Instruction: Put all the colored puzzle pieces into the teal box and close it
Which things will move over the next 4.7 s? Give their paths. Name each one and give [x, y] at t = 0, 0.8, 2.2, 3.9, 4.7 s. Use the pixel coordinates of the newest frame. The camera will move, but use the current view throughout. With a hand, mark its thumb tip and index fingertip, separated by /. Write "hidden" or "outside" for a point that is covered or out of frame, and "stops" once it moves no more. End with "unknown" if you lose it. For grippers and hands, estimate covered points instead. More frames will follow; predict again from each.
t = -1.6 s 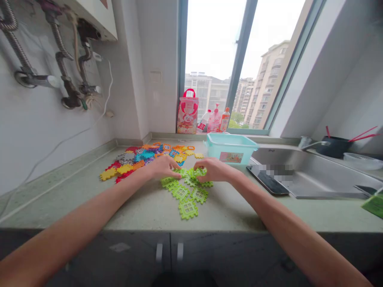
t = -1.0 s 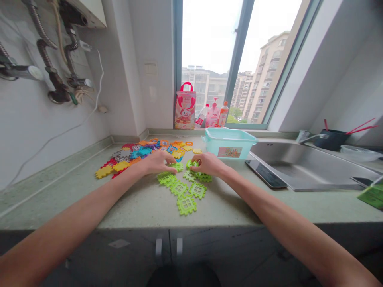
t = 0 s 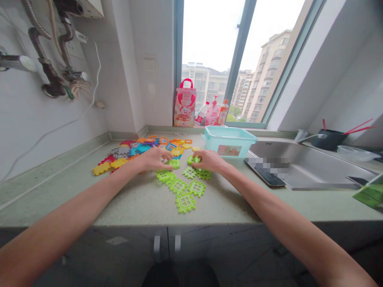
small stack of green puzzle pieces: [194, 161] [182, 163] [178, 164] hidden hidden
left hand: [173, 169]/[173, 160] [163, 149]/[166, 150] [169, 151]/[169, 155] [168, 153]/[167, 154] [171, 159]/[171, 158]
right hand: [192, 165]/[193, 158] [183, 167]/[180, 161] [179, 169]/[175, 163] unknown

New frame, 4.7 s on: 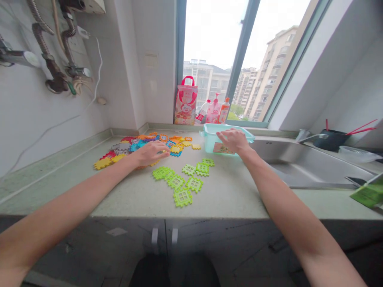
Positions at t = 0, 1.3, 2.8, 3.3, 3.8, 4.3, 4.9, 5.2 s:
bunch of green puzzle pieces: [163, 174] [180, 166] [186, 163] [184, 164] [185, 162] [188, 161] [181, 164] [183, 165]
green window puzzle piece: [175, 183] [175, 183] [177, 178] [174, 170] [174, 166] [176, 166] hidden hidden
left hand: [170, 155]/[171, 155] [168, 158]/[171, 155] [174, 177]/[178, 176] [171, 175]/[175, 168] [169, 169]/[172, 164] [170, 164]/[174, 162] [173, 171]/[172, 162] [172, 157]/[172, 159]
right hand: [218, 134]/[221, 139] [177, 173]/[174, 172] [181, 167]/[184, 160] [184, 168]/[183, 161] [181, 167]/[183, 162] [188, 165]/[187, 159] [179, 170]/[178, 164] [181, 170]/[179, 164]

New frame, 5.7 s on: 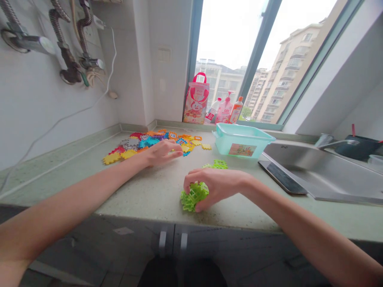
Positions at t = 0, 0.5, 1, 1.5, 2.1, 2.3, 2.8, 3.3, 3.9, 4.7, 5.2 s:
bunch of green puzzle pieces: [196, 194] [189, 185] [195, 183] [195, 178] [197, 168] [199, 172] [195, 172] [225, 129] [239, 131] hidden hidden
left hand: [183, 154]/[181, 157] [184, 155]/[182, 158] [183, 155]/[182, 157] [184, 156]/[183, 158] [184, 156]/[183, 159] [184, 156]/[183, 158] [184, 156]/[183, 159] [183, 155]/[183, 158] [183, 155]/[182, 158] [199, 172]/[203, 162] [220, 168]/[218, 162]
right hand: [197, 212]/[188, 197] [189, 197]/[184, 184] [197, 193]/[191, 182] [198, 189]/[191, 178] [197, 178]/[191, 168] [200, 181]/[196, 172] [194, 185]/[192, 171] [220, 137]/[223, 130] [235, 131]/[239, 131] [231, 132]/[227, 132] [221, 151]/[215, 151]

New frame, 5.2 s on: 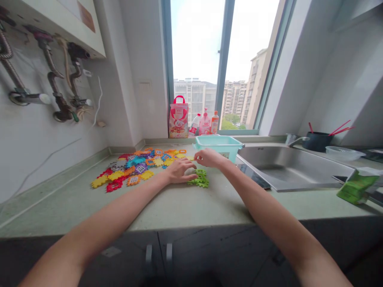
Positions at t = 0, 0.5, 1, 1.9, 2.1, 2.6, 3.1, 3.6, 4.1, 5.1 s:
small bunch of green puzzle pieces: [199, 179] [188, 177] [186, 175] [182, 176] [185, 175] [184, 178] [203, 180] [189, 163] [221, 140] hidden
left hand: [199, 177]/[198, 172] [186, 176]/[186, 172] [182, 171]/[185, 170] [176, 164]/[177, 159] [177, 164]/[176, 159] [177, 164]/[176, 159] [176, 164]/[176, 158] [176, 163]/[176, 158] [177, 164]/[177, 159] [182, 167]/[179, 161]
right hand: [199, 162]/[195, 162] [195, 174]/[186, 170] [193, 174]/[186, 168] [185, 175]/[181, 172] [185, 176]/[182, 170] [184, 183]/[181, 175] [203, 190]/[199, 177] [189, 169]/[186, 159] [216, 139]/[221, 137] [181, 169]/[180, 156]

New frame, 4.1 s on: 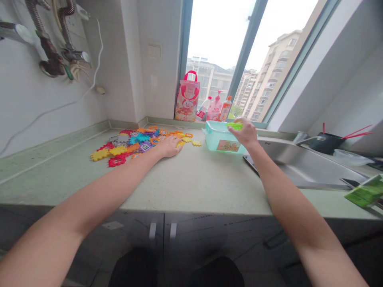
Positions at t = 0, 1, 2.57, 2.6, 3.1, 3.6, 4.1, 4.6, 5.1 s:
yellow puzzle piece: [100, 155] [100, 155] [88, 173] [94, 175] [193, 161] hidden hidden hidden hidden
yellow puzzle piece: [196, 143] [195, 144] [192, 160] [192, 160] [195, 157] [193, 160] stops
left hand: [183, 147]/[182, 141] [188, 151]/[185, 144] [81, 195]/[96, 173] [87, 199]/[100, 174] [193, 181]/[191, 160] [185, 158]/[169, 147] [187, 155]/[187, 148] [168, 144]/[166, 145] [153, 142]/[154, 136]
right hand: [230, 125]/[235, 124] [187, 152]/[187, 139] [189, 153]/[186, 151] [188, 153]/[186, 151] [189, 150]/[185, 147] unknown

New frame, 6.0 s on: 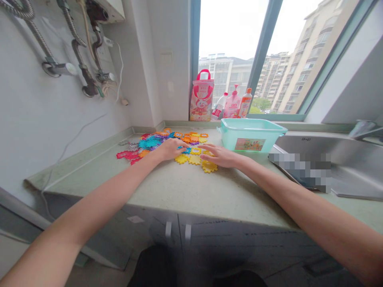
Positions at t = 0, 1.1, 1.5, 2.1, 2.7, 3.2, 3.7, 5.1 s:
yellow puzzle piece: hidden hidden [145, 123] [186, 155] stops
left hand: [186, 149]/[190, 150] [147, 140]/[140, 142] [147, 125]/[146, 124] [164, 144]/[161, 134] [149, 141]/[152, 133] [188, 135]/[191, 132] unknown
right hand: [198, 157]/[194, 148] [194, 160]/[191, 155] [194, 161]/[191, 155] [193, 161]/[189, 155] [194, 162]/[190, 156] [195, 161]/[191, 156] [196, 162]/[194, 156] [201, 157]/[198, 151]

